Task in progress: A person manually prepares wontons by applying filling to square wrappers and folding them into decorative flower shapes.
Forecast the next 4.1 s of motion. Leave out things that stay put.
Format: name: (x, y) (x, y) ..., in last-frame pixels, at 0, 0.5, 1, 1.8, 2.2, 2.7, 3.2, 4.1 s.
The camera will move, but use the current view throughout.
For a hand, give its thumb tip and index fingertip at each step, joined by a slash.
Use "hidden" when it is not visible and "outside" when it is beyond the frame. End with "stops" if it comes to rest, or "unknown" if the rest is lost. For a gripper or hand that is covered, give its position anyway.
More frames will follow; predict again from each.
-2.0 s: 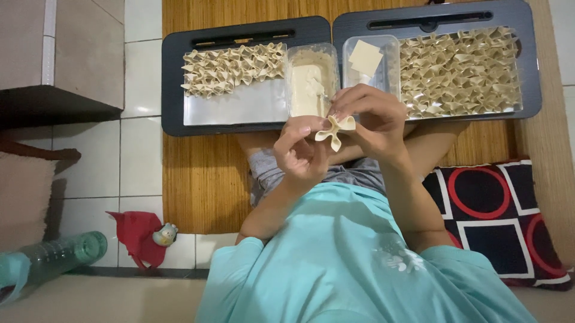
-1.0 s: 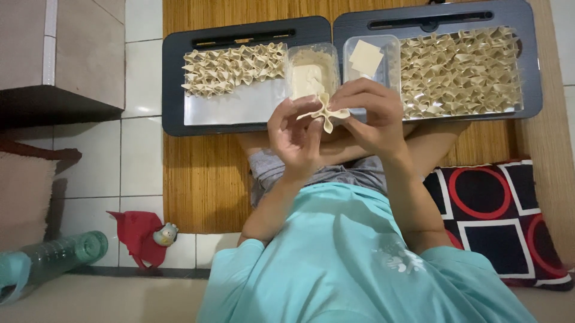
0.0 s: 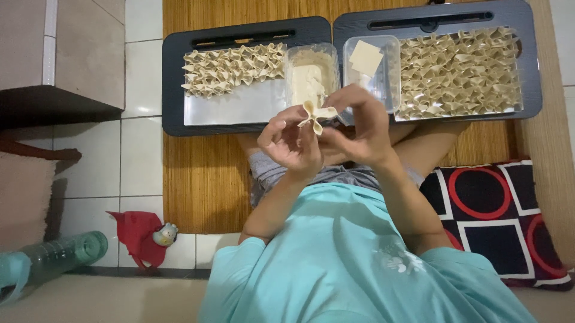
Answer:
flower-shaped folded wonton: (314, 117) (324, 114) (325, 119) (331, 108) (331, 112) (318, 109) (326, 110) (292, 101)
left hand: (310, 123)/(281, 125) (321, 117)/(301, 103) (322, 120)/(288, 110) (318, 118)/(289, 104) (326, 114)/(295, 100) (313, 114)/(280, 110) (325, 113)/(297, 98) (292, 103)/(268, 105)
right hand: (321, 129)/(331, 111) (326, 113)/(328, 110) (325, 117)/(327, 114) (333, 106)/(339, 102) (332, 109)/(333, 106) (325, 121)/(328, 101) (330, 107)/(330, 102) (299, 114)/(300, 99)

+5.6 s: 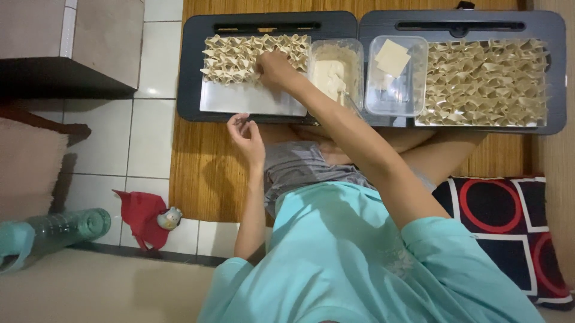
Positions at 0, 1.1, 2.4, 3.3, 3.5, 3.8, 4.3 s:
square wonton wrapper: (394, 57) (394, 57) (402, 57) (337, 103) (336, 104) (340, 106) (335, 107)
left hand: (250, 122)/(244, 115) (275, 100)/(264, 89) (308, 114)/(313, 107) (317, 97)/(333, 78) (311, 95)/(327, 75) (328, 100)/(327, 78) (319, 99)/(329, 76)
right hand: (262, 75)/(258, 78) (270, 59)/(265, 59) (420, 64)/(414, 54) (331, 123)/(328, 102) (330, 126)/(330, 110) (337, 118)/(334, 110) (326, 128)/(328, 114)

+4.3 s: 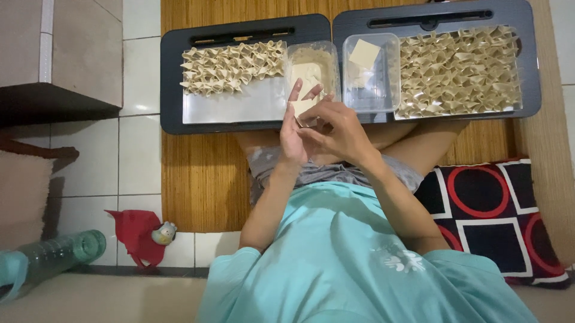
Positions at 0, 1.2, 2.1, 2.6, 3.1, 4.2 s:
square wonton wrapper: (305, 110) (302, 110) (280, 118) stops
metal spreading knife: (329, 102) (329, 102) (329, 102) (316, 91) (328, 74) (331, 85)
left hand: (290, 103)/(298, 81) (296, 107)/(302, 86) (279, 113)/(279, 96) (283, 114)/(281, 97) (284, 113)/(281, 97) (282, 115)/(276, 97)
right hand: (297, 132)/(298, 118) (298, 124)/(296, 119) (333, 130)/(335, 119) (319, 95)/(315, 91) (336, 70)/(329, 70) (340, 72)/(334, 84)

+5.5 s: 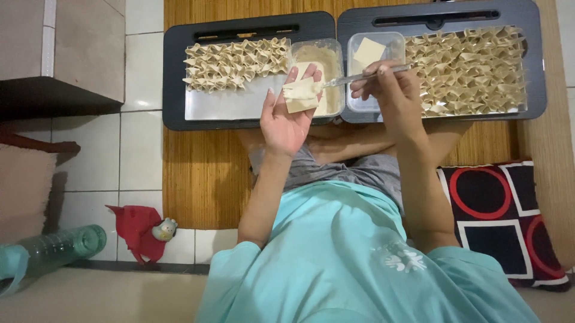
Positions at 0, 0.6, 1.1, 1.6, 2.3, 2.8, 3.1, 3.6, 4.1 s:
square wonton wrapper: (300, 95) (301, 95) (303, 95) (296, 93) (289, 96) (306, 98) (306, 101) (326, 118) (326, 126)
metal spreading knife: (350, 79) (354, 81) (370, 77) (422, 42) (329, 100) (327, 95) stops
left hand: (271, 89)/(298, 67) (283, 90)/(300, 69) (286, 89)/(302, 72) (277, 90)/(290, 73) (260, 93)/(281, 72) (285, 105)/(283, 79) (289, 113)/(287, 87) (325, 140)/(303, 115) (331, 146)/(306, 114)
right hand: (381, 69)/(365, 74) (381, 71)/(365, 75) (396, 65)/(376, 75) (473, 46)/(451, 41) (333, 134)/(330, 112) (321, 114)/(321, 105) (319, 110)/(318, 101) (344, 118)/(336, 105) (342, 124)/(332, 112)

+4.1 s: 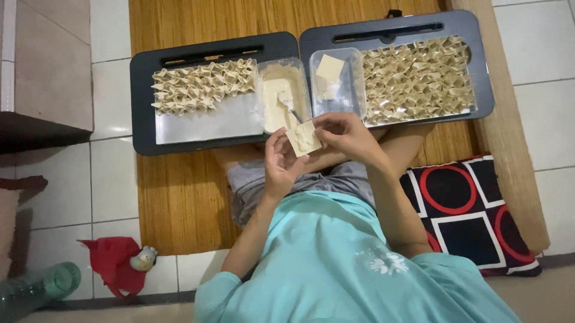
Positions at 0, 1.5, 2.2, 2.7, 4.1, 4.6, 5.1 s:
square wonton wrapper: (304, 138) (306, 134) (308, 134) (308, 130) (300, 125) (299, 128) (298, 130)
left hand: (310, 157)/(285, 129) (306, 145)/(288, 123) (311, 141)/(297, 125) (308, 136)/(294, 120) (298, 130)/(288, 130) (303, 134)/(293, 126) (297, 133)/(293, 132)
right hand: (318, 135)/(307, 125) (321, 134)/(315, 122) (314, 136)/(316, 121) (313, 133)/(318, 119) (306, 135)/(305, 129) (299, 142)/(302, 130) (307, 135)/(304, 126)

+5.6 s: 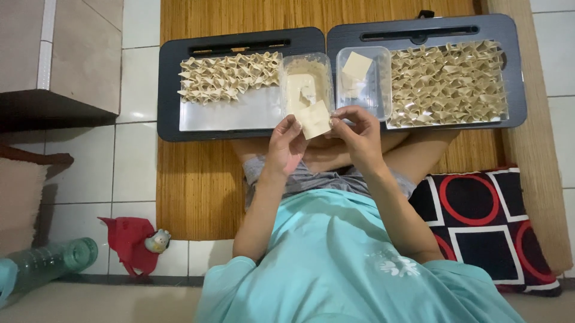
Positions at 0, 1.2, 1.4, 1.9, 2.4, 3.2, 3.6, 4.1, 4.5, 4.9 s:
square wonton wrapper: (314, 120) (313, 125) (315, 126) (316, 124) (314, 123) (320, 129) (320, 126) (324, 126) (326, 133) (325, 135)
left hand: (300, 123)/(299, 121) (316, 132)/(294, 106) (318, 132)/(298, 108) (319, 128)/(300, 106) (316, 127)/(294, 106) (323, 135)/(301, 115) (320, 131)/(297, 111) (325, 129)/(303, 110) (326, 136)/(310, 118) (325, 136)/(309, 117)
right hand: (329, 120)/(333, 113) (319, 138)/(331, 105) (320, 132)/(330, 107) (322, 127)/(333, 111) (326, 124)/(330, 117) (332, 131)/(334, 125) (334, 125)/(335, 119) (331, 125)/(336, 120) (328, 139)/(333, 129) (324, 140)/(330, 133)

